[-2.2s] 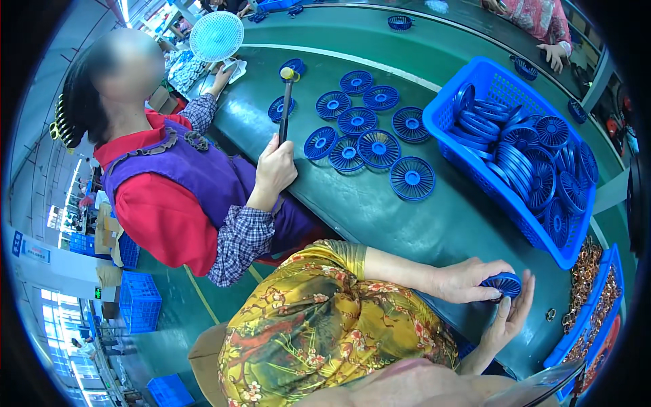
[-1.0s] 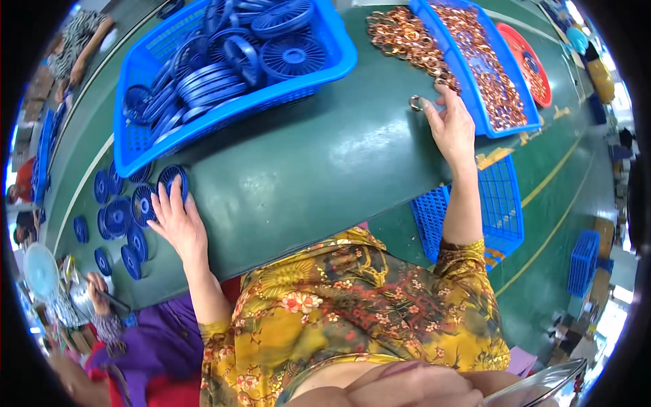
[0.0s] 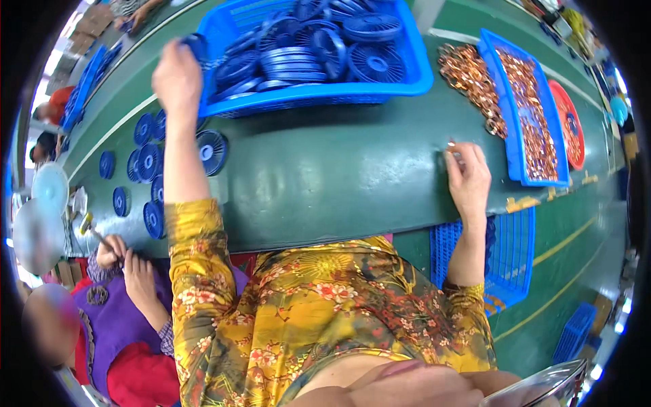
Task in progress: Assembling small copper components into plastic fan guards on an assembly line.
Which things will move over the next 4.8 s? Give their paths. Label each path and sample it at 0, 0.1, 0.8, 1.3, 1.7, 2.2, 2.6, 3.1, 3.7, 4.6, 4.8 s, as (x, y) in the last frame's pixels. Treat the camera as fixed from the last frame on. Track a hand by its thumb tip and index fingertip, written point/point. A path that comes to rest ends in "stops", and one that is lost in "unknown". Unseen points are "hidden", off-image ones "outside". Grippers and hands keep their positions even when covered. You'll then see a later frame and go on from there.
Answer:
blue plastic fan guard: (193, 51) (184, 48) (355, 171) (344, 163) (346, 189) (347, 194) (216, 163) stops
blue plastic fan guard: hidden hidden hidden hidden hidden hidden hidden hidden (204, 45) (334, 172) (333, 173)
small copper ring: (451, 147) (445, 146) (373, 177) (349, 166) (343, 187) (352, 204) (225, 166) hidden hidden hidden hidden
small copper ring: hidden hidden hidden hidden hidden hidden hidden (466, 129) (442, 141) (356, 181) (338, 175)
left hand: (184, 47)/(178, 42) (174, 54)/(168, 42) (328, 154)/(338, 161) (333, 171)/(331, 158) (331, 183)/(338, 163) (343, 205)/(334, 177) (224, 176)/(207, 165) (219, 114)/(208, 96) (180, 66)/(170, 59) (299, 155)/(320, 159) (306, 162)/(322, 154)
right hand: (450, 154)/(454, 150) (443, 156)/(446, 151) (367, 191)/(376, 184) (344, 179)/(354, 175) (339, 204)/(340, 178) (353, 198)/(353, 160) (461, 125)/(481, 115) (470, 123)/(473, 126) (435, 149)/(440, 145) (354, 194)/(360, 188) (337, 188)/(346, 185)

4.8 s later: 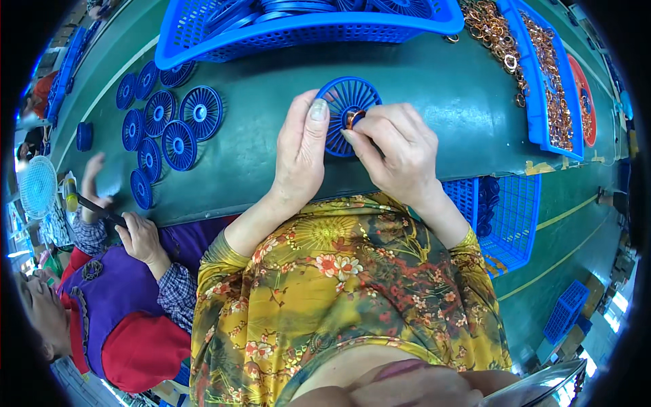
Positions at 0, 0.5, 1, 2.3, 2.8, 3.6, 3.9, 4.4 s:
blue plastic fan guard: (349, 116) (348, 117) (297, 120) (185, 112) stops
blue plastic fan guard: hidden hidden hidden outside outside (362, 106) (356, 105) (358, 127)
small copper ring: (353, 119) (349, 116) (304, 125) hidden hidden hidden hidden hidden
small copper ring: hidden hidden hidden (432, 89) (422, 102) (372, 111) (366, 115) (357, 121)
left hand: (315, 103)/(332, 96) (329, 114)/(335, 94) (298, 129)/(277, 104) outside outside (352, 128)/(340, 105) (356, 130)/(335, 118) (354, 130)/(348, 93)
right hand: (351, 134)/(363, 131) (348, 131)/(362, 106) (404, 89)/(405, 65) (430, 101)/(435, 93) (417, 117)/(424, 108) (365, 122)/(377, 124) (358, 110)/(370, 111) (364, 147)/(355, 122)

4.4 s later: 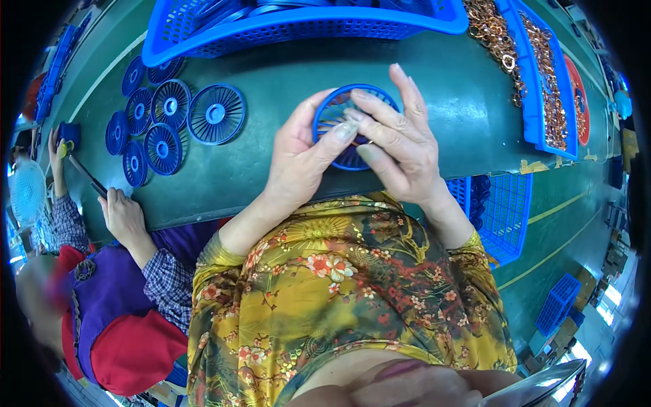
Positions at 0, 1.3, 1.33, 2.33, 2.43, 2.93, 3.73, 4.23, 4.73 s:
blue plastic fan guard: (354, 127) (233, 99) (236, 99) hidden hidden (223, 107) stops
blue plastic fan guard: hidden outside outside outside outside (326, 101) (341, 99) (391, 164) (303, 109)
small copper ring: hidden hidden hidden (493, 114) (487, 117) (444, 97) (352, 105) (391, 156) (309, 113)
left hand: (349, 129)/(343, 91) (257, 114)/(245, 91) (259, 113)/(249, 90) outside outside (314, 91)/(311, 52) (325, 108)/(320, 85) (397, 175)/(401, 136) (308, 117)/(294, 89)
right hand: (358, 147)/(350, 121) (499, 80)/(514, 85) (502, 81)/(517, 88) (486, 109)/(496, 111) (478, 107)/(484, 112) (437, 110)/(448, 105) (351, 121)/(361, 116) (395, 181)/(387, 152) (468, 93)/(475, 75)

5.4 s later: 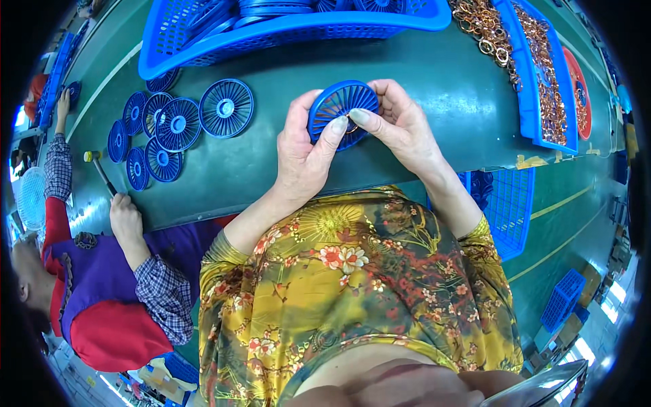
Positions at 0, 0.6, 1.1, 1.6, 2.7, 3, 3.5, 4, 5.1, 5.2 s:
blue plastic fan guard: (343, 114) (290, 100) (219, 102) stops
blue plastic fan guard: outside outside outside outside (359, 114) (364, 107) (366, 118) (354, 138) (356, 123) (354, 121)
small copper ring: hidden hidden (485, 73) (462, 81) (401, 118) (372, 112) (371, 117) (357, 136) stops
left hand: (341, 121)/(325, 94) (288, 123)/(298, 94) (234, 117)/(216, 97) outside (330, 96)/(345, 103) (343, 106)/(350, 90) (360, 119)/(356, 90) (357, 134)/(354, 110) (352, 136)/(345, 111) (350, 135)/(343, 110)
right hand: (354, 113)/(357, 94) (457, 70)/(483, 55) (479, 77)/(484, 68) (456, 87)/(463, 82) (396, 129)/(407, 125) (374, 130)/(379, 123) (373, 131)/(382, 105) (355, 154)/(364, 129) (363, 127)/(372, 101) (366, 121)/(375, 92)

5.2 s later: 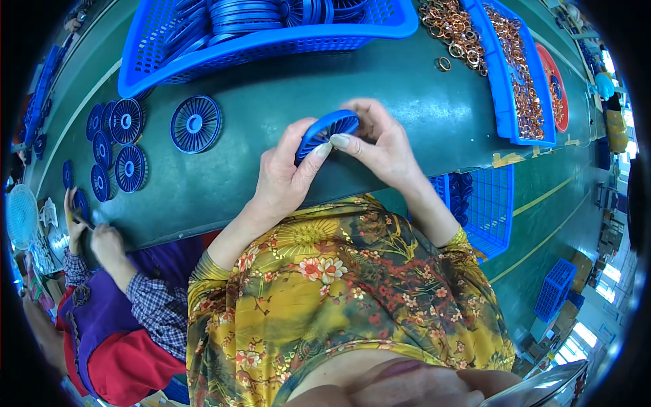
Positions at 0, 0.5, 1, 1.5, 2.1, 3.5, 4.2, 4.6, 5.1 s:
blue plastic fan guard: (327, 135) (183, 132) (180, 125) (177, 116) stops
blue plastic fan guard: hidden hidden outside (309, 98) (344, 106) (204, 135) stops
blue plastic fan guard: hidden hidden hidden hidden hidden hidden (283, 85) (313, 119) (331, 117)
small copper ring: (445, 64) (426, 80) (410, 85) (396, 109) (359, 112) hidden hidden hidden hidden
small copper ring: hidden hidden hidden hidden hidden (441, 48) (438, 66) (432, 69) (342, 118)
left hand: (323, 149)/(316, 125) (206, 131)/(184, 116) outside (280, 102)/(286, 88) (333, 123)/(324, 99) (261, 53)/(264, 30) (272, 102)/(257, 59) (310, 137)/(299, 121) (309, 115)/(318, 102)
right hand: (338, 134)/(347, 105) (422, 83)/(430, 86) (404, 91)/(412, 93) (385, 125)/(395, 118) (347, 129)/(356, 124) (439, 57)/(445, 62) (443, 73)/(450, 71) (429, 81)/(434, 78) (342, 134)/(350, 130)

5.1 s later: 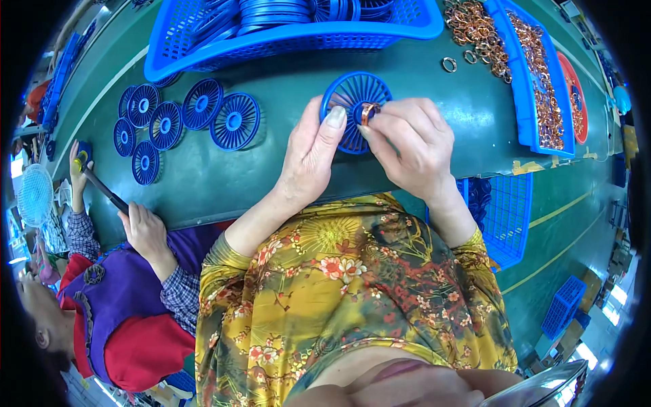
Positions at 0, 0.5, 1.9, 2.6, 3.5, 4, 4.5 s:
blue plastic fan guard: (357, 112) (363, 132) (255, 103) stops
blue plastic fan guard: hidden hidden hidden outside (358, 107) (359, 145) (354, 134)
small copper ring: (367, 114) (363, 133) hidden hidden hidden hidden hidden
small copper ring: (449, 64) (449, 64) (456, 76) (447, 91) (369, 111) (370, 138) (368, 146)
left hand: (335, 109)/(344, 97) (349, 136)/(354, 105) (294, 12)/outside (314, 11)/outside (349, 122)/(344, 91) (365, 138)/(360, 106) (358, 144)/(351, 107)
right hand: (367, 130)/(375, 126) (364, 151)/(365, 124) (447, 75)/(454, 77) (439, 103)/(449, 98) (364, 124)/(373, 117) (372, 153)/(364, 129) (369, 139)/(363, 104)

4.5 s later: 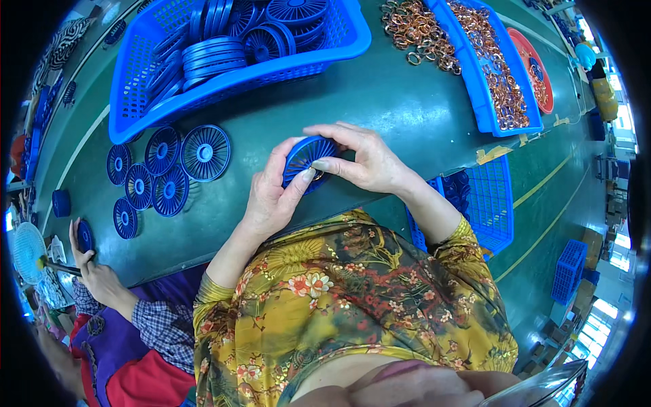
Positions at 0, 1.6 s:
blue plastic fan guard: (310, 160) (217, 157)
left hand: (310, 171)/(298, 137) (262, 40)/(268, 15)
right hand: (319, 165)/(308, 132) (346, 76)/(353, 59)

